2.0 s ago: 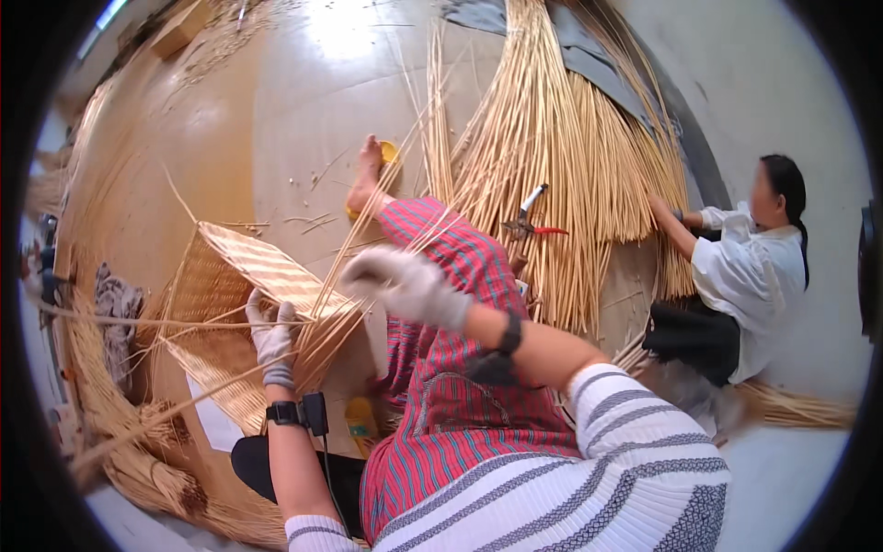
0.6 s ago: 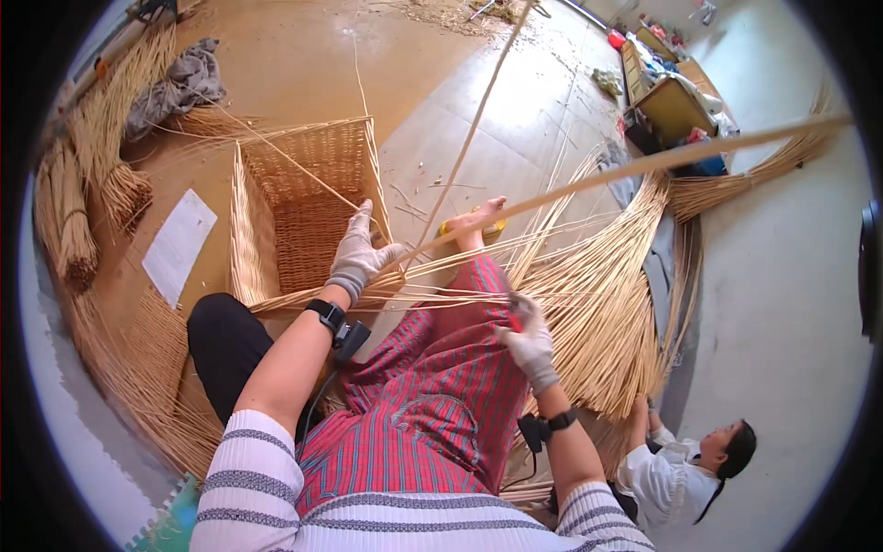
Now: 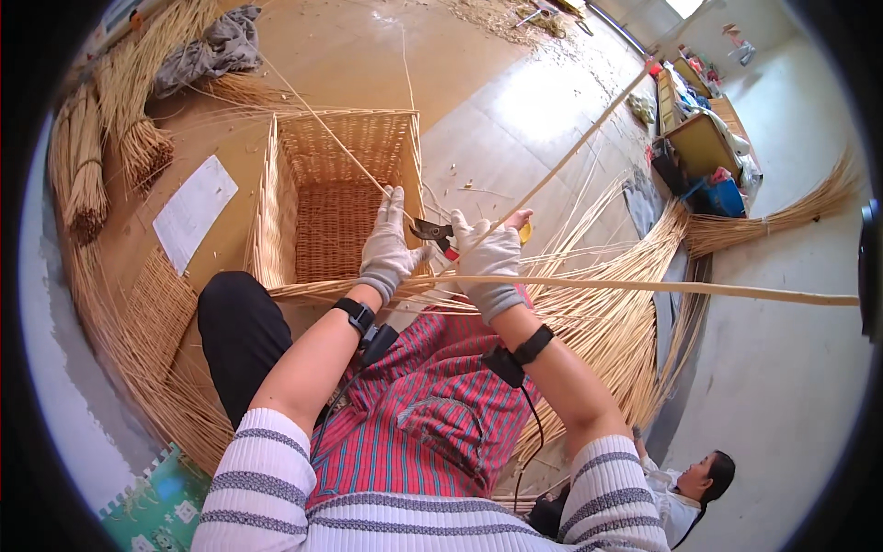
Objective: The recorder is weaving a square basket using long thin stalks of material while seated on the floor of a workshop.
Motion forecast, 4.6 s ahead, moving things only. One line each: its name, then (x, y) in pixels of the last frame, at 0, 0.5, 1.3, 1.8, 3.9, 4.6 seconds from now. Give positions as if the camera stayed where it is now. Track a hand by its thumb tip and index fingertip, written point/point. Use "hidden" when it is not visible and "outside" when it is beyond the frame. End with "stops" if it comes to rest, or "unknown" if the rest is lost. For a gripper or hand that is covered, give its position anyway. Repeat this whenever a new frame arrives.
square wicker basket: (335, 201) (344, 203) (351, 193) (374, 201) (347, 204) (351, 224)
red-handled pruning shears: (437, 236) (575, 370) (549, 395) (549, 395) hidden hidden
left hand: (432, 251)/(396, 186) (428, 253)/(398, 219) (398, 224)/(399, 230) (409, 241)/(401, 248) (402, 294)/(424, 282) (414, 330)/(416, 321)
right hand: (463, 247)/(467, 215) (567, 361)/(576, 362) (421, 269)/(425, 262) (415, 272)/(419, 262) (448, 240)/(451, 234) (422, 205)/(420, 200)

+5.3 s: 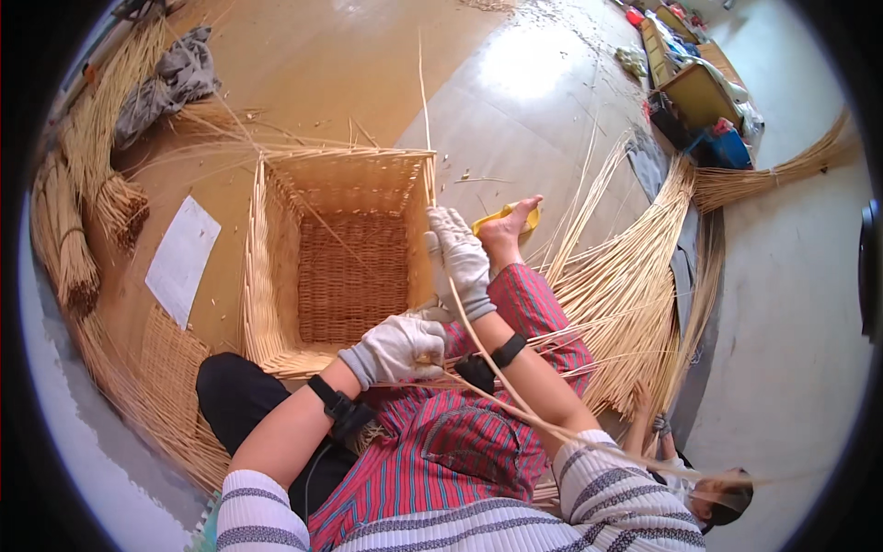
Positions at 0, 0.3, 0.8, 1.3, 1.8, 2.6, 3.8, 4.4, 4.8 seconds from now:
square wicker basket: (345, 259) (343, 261) (344, 274) (345, 269) (344, 277) (360, 276) (390, 261) (389, 269) (383, 266)
left hand: (441, 373)/(433, 362) (442, 372)/(437, 358) (436, 369)/(444, 356) (435, 368)/(439, 360) (421, 334)/(421, 320) (289, 263)/(278, 232) (418, 315)/(419, 305) (382, 372)/(400, 338) (412, 376)/(435, 346)
right hand: (429, 234)/(431, 215) (436, 264)/(431, 245) (427, 321)/(410, 288) (449, 330)/(435, 303) (452, 326)/(450, 317) (378, 425)/(371, 369) (452, 311)/(453, 306) (467, 303)/(459, 288) (454, 280)/(449, 274)

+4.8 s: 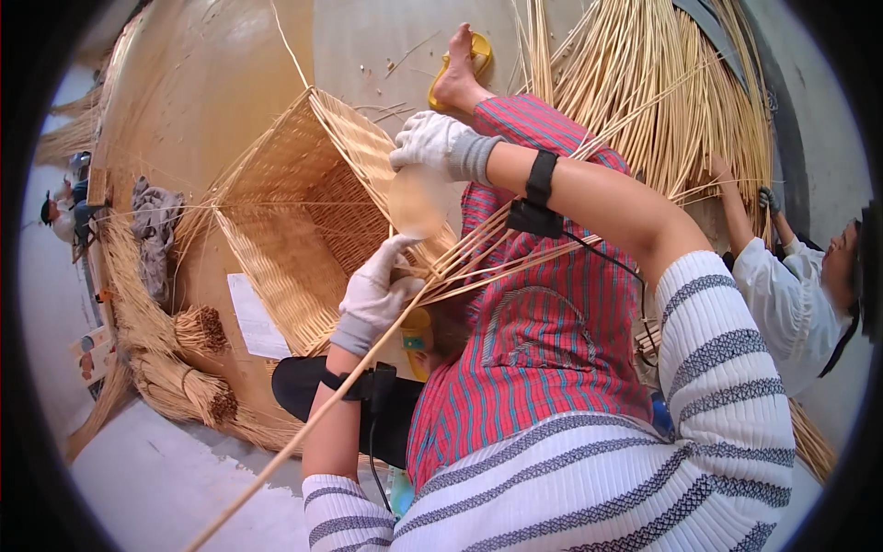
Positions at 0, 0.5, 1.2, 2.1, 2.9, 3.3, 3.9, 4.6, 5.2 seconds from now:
square wicker basket: (324, 218) (329, 218) (323, 225) (320, 229) (318, 227) (335, 260) stops
left hand: (417, 288)/(418, 248) (429, 279)/(397, 248) (438, 289)/(423, 275) (439, 283)/(427, 270) (438, 286)/(423, 274) (444, 349)/(425, 343) (440, 284)/(416, 283) (435, 279)/(413, 274) (404, 251)/(418, 265)
right hand: (410, 170)/(402, 168) (407, 166)/(404, 170) (395, 190)/(414, 175) (493, 221)/(482, 254) (396, 236)/(413, 226) (413, 307)/(429, 301) (413, 270)/(395, 245) (432, 253)/(441, 232) (427, 276)/(420, 263)

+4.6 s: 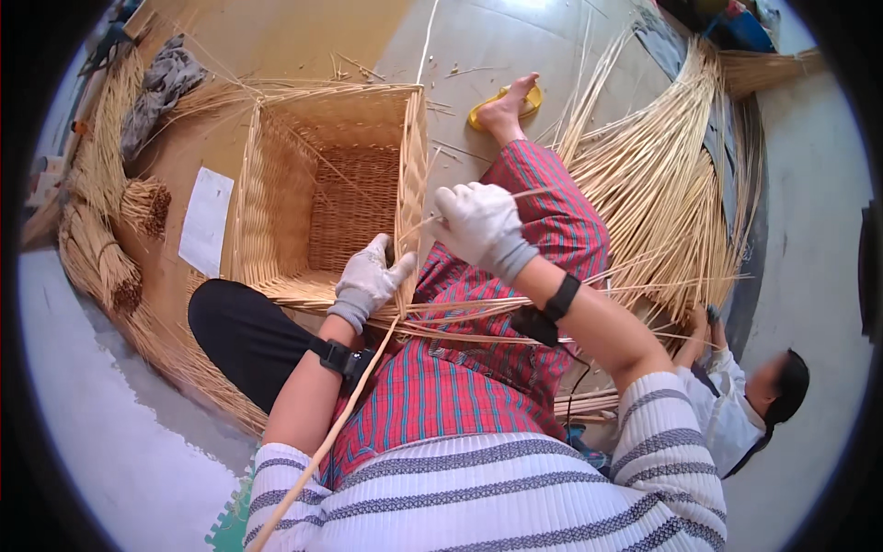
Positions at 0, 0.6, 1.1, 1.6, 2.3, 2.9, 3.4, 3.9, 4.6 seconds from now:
square wicker basket: (331, 200) (338, 194) (339, 183) stops
left hand: (415, 255)/(391, 244) (403, 216)/(406, 235) (397, 239)/(407, 214) (418, 250)/(423, 233) (381, 244)/(381, 240) (388, 233)/(385, 236) (381, 238)/(377, 235) (383, 240)/(382, 244) (402, 230)/(395, 233)
right hand: (430, 228)/(447, 214) (411, 247)/(411, 233) (298, 281)/(288, 270) (425, 253)/(437, 253) (387, 246)/(396, 224) (389, 243)/(407, 206) (385, 244)/(397, 221) (388, 245)/(398, 225) (417, 245)/(409, 213)

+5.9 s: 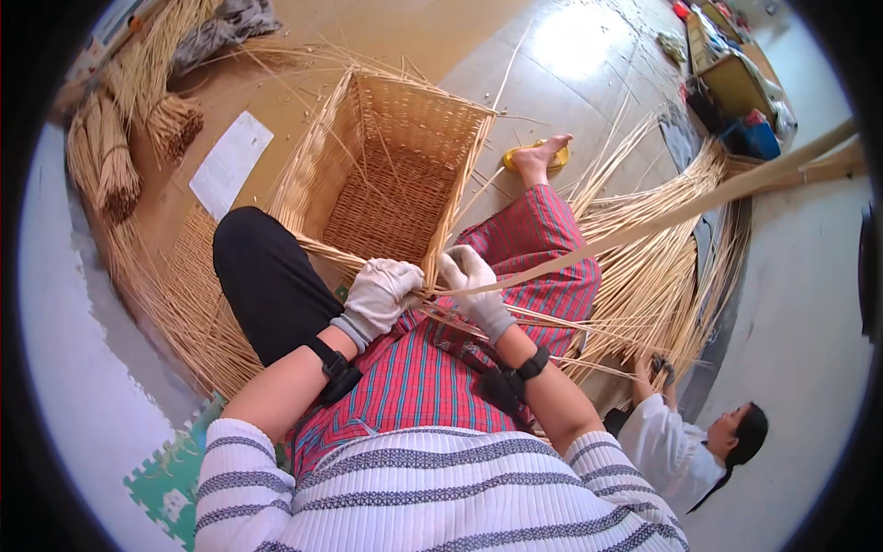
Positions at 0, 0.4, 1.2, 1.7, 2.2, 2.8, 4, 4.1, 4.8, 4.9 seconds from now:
left hand: (417, 298)/(417, 286) (419, 292)/(416, 291) (417, 290)/(416, 291) (442, 263)/(433, 248) (438, 265)/(431, 242) (436, 271)/(438, 223) (429, 230)/(415, 189) (427, 222)/(409, 179) (389, 210)/(407, 209) (393, 213)/(409, 210)
right hand: (441, 261)/(446, 258) (432, 266)/(444, 264) (431, 280)/(438, 275) (434, 275)/(449, 267) (455, 152)/(454, 147) (489, 138)/(494, 131) (406, 268)/(444, 226) (403, 277)/(439, 235) (377, 304)/(381, 270) (376, 302)/(379, 271)

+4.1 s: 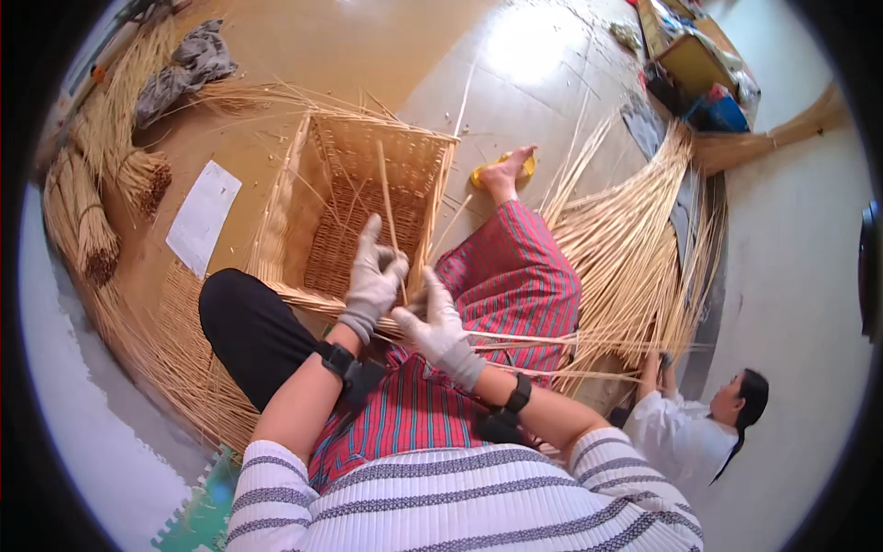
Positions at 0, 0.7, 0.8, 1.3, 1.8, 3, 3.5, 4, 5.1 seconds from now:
left hand: (403, 260)/(380, 219) (364, 251)/(382, 248) (369, 254)/(384, 249) (393, 225)/(398, 209) (360, 276)/(369, 272) (398, 341)/(402, 327) (393, 331)/(404, 289) (406, 277)/(409, 267) (408, 316)/(398, 288)
right hand: (388, 320)/(416, 272) (366, 349)/(365, 314) (365, 347)/(363, 314) (437, 263)/(438, 245) (505, 219)/(506, 215) (423, 335)/(428, 330) (403, 324)/(419, 328) (438, 254)/(433, 254) (456, 315)/(454, 308)

